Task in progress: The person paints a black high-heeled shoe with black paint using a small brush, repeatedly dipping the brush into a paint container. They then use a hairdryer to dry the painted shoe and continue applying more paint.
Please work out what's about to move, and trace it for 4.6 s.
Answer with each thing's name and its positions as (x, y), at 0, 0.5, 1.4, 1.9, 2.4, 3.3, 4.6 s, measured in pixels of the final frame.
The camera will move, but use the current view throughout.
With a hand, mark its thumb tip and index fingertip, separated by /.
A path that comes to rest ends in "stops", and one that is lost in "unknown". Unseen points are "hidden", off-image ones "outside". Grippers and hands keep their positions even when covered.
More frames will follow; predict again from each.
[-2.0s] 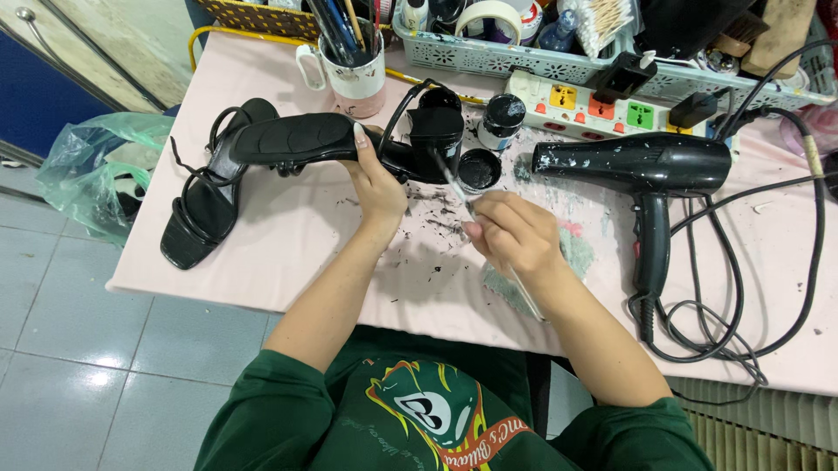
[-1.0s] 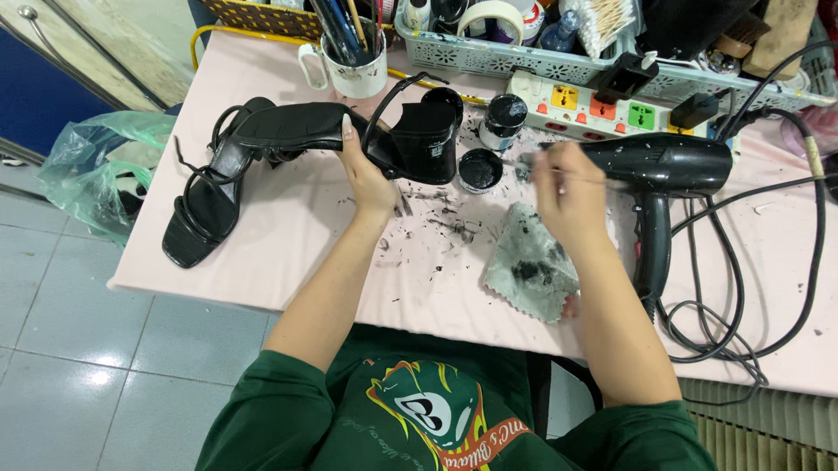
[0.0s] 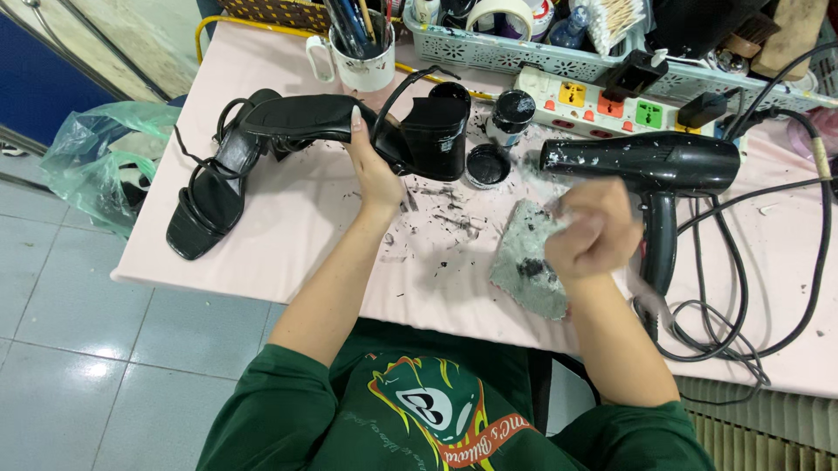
small clear-handled paintbrush: (605, 254) (514, 242) (556, 202) (569, 192) (532, 199) (556, 198) (494, 225)
left hand: (354, 121)/(384, 123) (363, 123)/(369, 119) (365, 127)/(376, 122) stops
right hand: (590, 204)/(570, 205) (494, 208)/(515, 231) (548, 180)/(554, 201) (573, 174)/(574, 188) (531, 189)/(533, 201) (559, 180)/(560, 195) (477, 207)/(502, 221)

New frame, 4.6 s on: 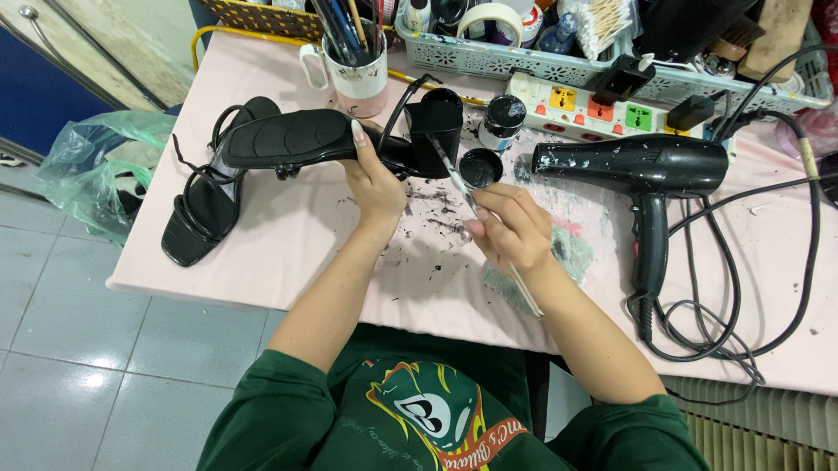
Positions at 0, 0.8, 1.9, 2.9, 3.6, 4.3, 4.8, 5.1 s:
black high-heeled sandal: (346, 137) (353, 129) (364, 129) (372, 130) (376, 133) (354, 131) stops
small clear-handled paintbrush: (486, 226) (559, 222) (574, 195) (574, 200) (577, 201) (541, 255) (515, 257) (514, 249)
left hand: (359, 133)/(371, 130) (348, 125)/(373, 121) (351, 125)/(395, 127) (355, 128)/(387, 105) (354, 125)/(390, 110) (351, 124)/(376, 127) (351, 124)/(373, 126) (356, 124)/(383, 134)
right hand: (469, 209)/(494, 222) (550, 203)/(558, 206) (584, 178)/(581, 191) (601, 184)/(593, 193) (600, 187)/(592, 196) (518, 230)/(537, 238) (493, 219)/(521, 243) (492, 211)/(514, 238)

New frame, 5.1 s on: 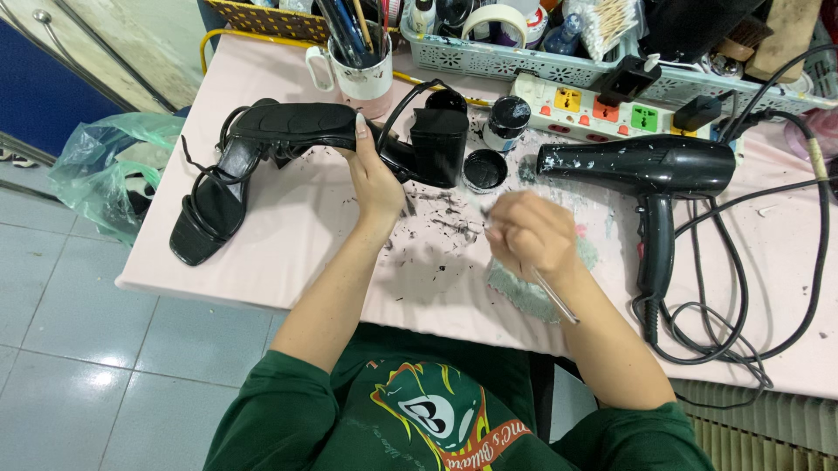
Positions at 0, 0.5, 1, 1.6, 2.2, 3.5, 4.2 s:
black high-heeled sandal: (354, 130) (373, 135) (369, 132) (369, 132) (373, 125) stops
small clear-handled paintbrush: (515, 249) (563, 238) (613, 209) (494, 253) stops
black hairdryer: (652, 167) (652, 167) (652, 167) (648, 163) (702, 152) (668, 200) (691, 225)
left hand: (358, 126)/(386, 136) (356, 127)/(395, 127) (345, 124)/(368, 105) (370, 120)/(351, 119) (390, 121)/(353, 112) (388, 121)/(358, 115) (377, 117)/(360, 112)
right hand: (491, 210)/(514, 237) (563, 214)/(564, 220) (589, 189)/(587, 189) (633, 216)/(681, 196) (673, 226)/(704, 211) (632, 238)/(671, 225) (660, 244)/(720, 218)

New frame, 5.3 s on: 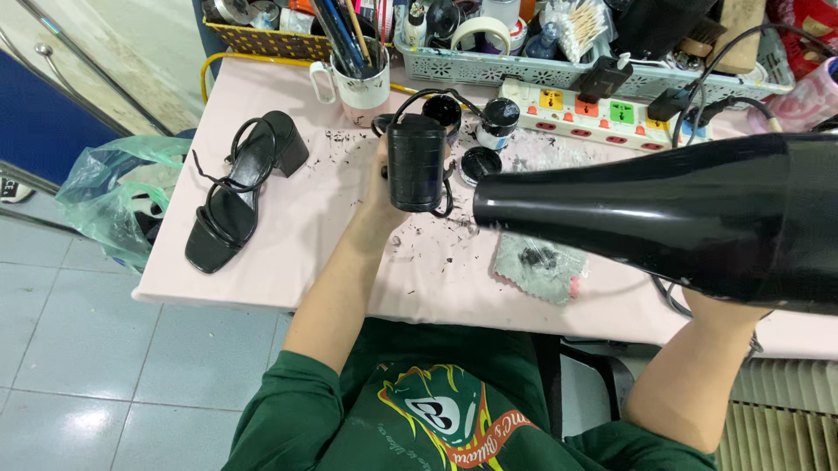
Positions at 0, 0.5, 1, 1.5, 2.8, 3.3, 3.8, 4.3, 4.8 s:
black high-heeled sandal: (414, 154) (383, 141) (354, 132) (394, 152) (354, 137) (343, 133) stops
small clear-handled paintbrush: (513, 238) (513, 238) (513, 238) (513, 238) (513, 238) (513, 238) (513, 238) (513, 238) (554, 177)
black hairdryer: (700, 220) (699, 231) (679, 228) (706, 194) (692, 205) (656, 238) (667, 131) (624, 145) (624, 145)
left hand: (391, 134)/(432, 136) (358, 129)/(382, 112) (362, 129)/(347, 121) (416, 145)/(451, 125) (346, 126)/(358, 115) (360, 127)/(313, 126) (342, 127)/(347, 126) (354, 125)/(334, 122) (354, 125)/(331, 127)
right hand: (675, 221)/(772, 198) (704, 215)/(812, 193) (706, 226)/(814, 211) (667, 219)/(765, 200) (661, 227)/(706, 195) (659, 217)/(694, 206) (647, 199)/(692, 174) (535, 214)/(549, 200) (552, 178)/(554, 164)

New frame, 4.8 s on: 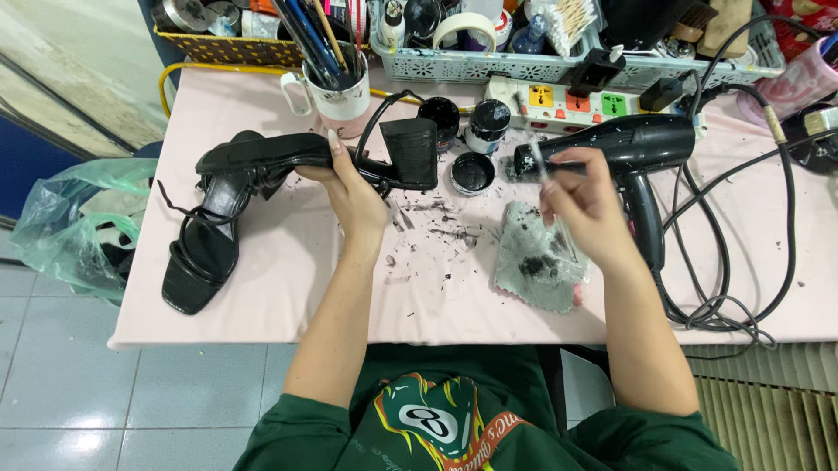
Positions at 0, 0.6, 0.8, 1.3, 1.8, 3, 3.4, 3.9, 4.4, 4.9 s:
small clear-handled paintbrush: (551, 199) (561, 169) (521, 171) (536, 177) (501, 191) (549, 174) (479, 232) (469, 241) (488, 242) (525, 199)
shallow round lid of black paint: (471, 173) (471, 173) (475, 167) (463, 170) (445, 183) stops
left hand: (331, 142)/(307, 140) (329, 141)/(299, 146) (333, 144)/(305, 144) (335, 142)/(298, 144) (337, 144)/(314, 134) (341, 150)/(344, 155) (344, 156)/(369, 166) (346, 153)/(356, 159) (340, 154)/(359, 161) (343, 156)/(372, 161)
right hand: (546, 187)/(546, 171) (525, 166)/(528, 166) (502, 170)/(510, 173) (512, 171)/(524, 180) (489, 185)/(494, 192) (541, 173)/(541, 173) (470, 221)/(483, 226) (455, 230)/(466, 230) (469, 221)/(481, 227) (526, 186)/(530, 198)

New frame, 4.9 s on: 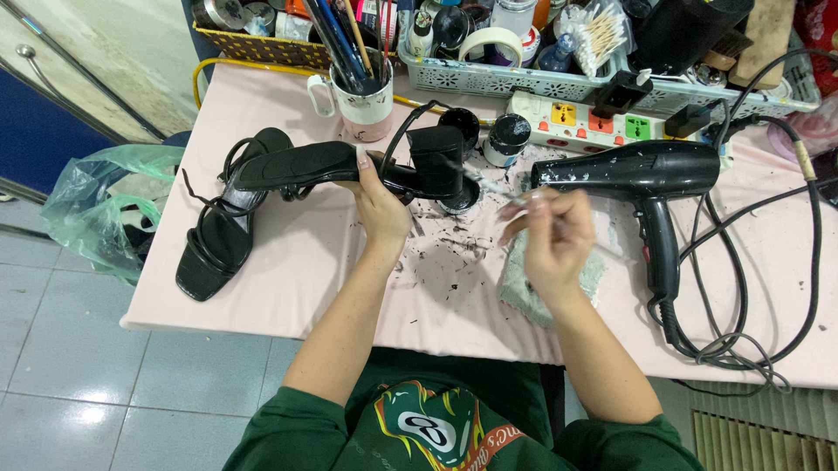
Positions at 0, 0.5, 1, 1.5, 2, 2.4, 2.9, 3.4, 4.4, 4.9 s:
black high-heeled sandal: (350, 164) (348, 164) (348, 164) (347, 163) (348, 160) (348, 155) (347, 148) (366, 153) (370, 152) (353, 151)
small clear-handled paintbrush: (537, 213) (554, 211) (550, 216) (540, 231) (555, 229) (530, 248) (616, 206) (526, 268) (564, 266) (613, 234)
left hand: (360, 157)/(388, 164) (361, 159)/(374, 157) (362, 158)/(382, 162) (360, 158)/(380, 161) (356, 155)/(384, 163) (349, 150)/(379, 154) (335, 146)/(374, 141) (349, 147)/(377, 122) (341, 149)/(371, 126) (367, 159)/(392, 156)
right hand: (539, 200)/(542, 212) (547, 200)/(551, 209) (543, 202)/(548, 210) (521, 212)/(523, 220) (542, 215)/(551, 220) (508, 231)/(526, 235) (603, 195)/(606, 190) (511, 255)/(525, 253) (537, 238)/(546, 249) (627, 225)/(628, 231)

